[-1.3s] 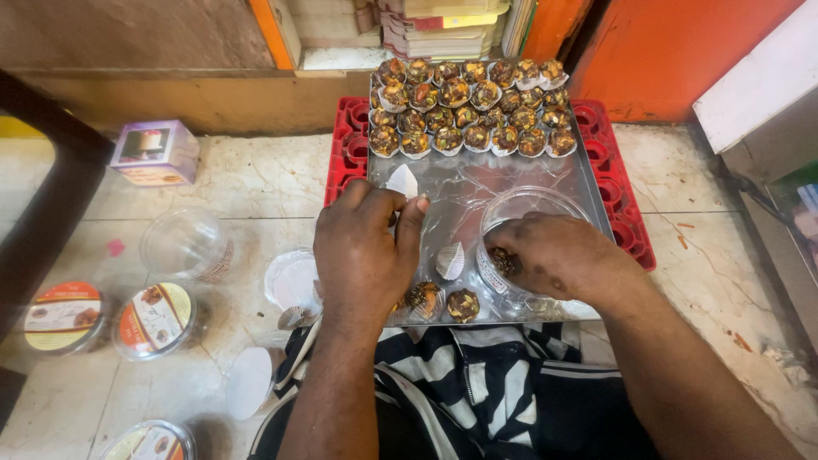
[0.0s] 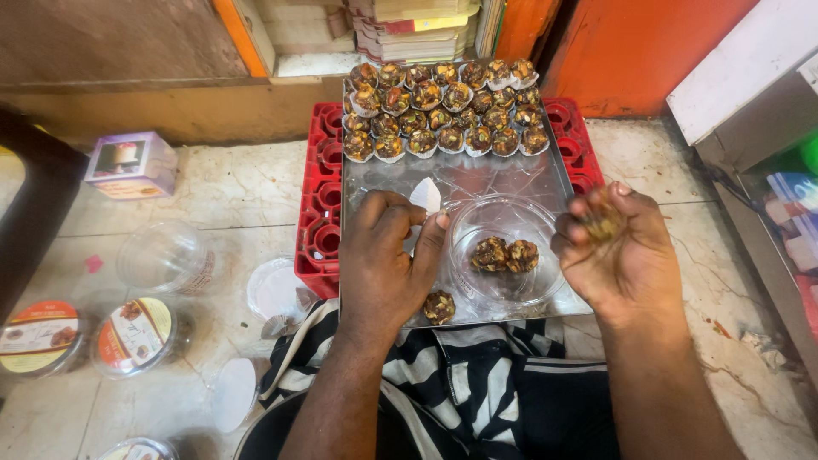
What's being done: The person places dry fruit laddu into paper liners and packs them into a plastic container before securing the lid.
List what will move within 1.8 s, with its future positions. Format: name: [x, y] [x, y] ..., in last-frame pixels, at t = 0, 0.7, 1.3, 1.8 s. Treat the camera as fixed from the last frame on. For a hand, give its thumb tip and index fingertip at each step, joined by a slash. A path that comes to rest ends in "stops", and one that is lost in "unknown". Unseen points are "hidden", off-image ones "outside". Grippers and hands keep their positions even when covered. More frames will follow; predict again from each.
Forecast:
round dry fruit laddu: [601, 221] [620, 244] [584, 229] [593, 253]
white paper liner: [426, 197] [434, 209] [469, 220] [473, 229]
left hand: [444, 220]/[422, 224] [456, 222]/[434, 226] [491, 239]/[485, 235] [474, 246]/[478, 229]
right hand: [621, 177]/[620, 215] [662, 174]/[646, 233] [609, 195]/[588, 201] [608, 197]/[607, 246]

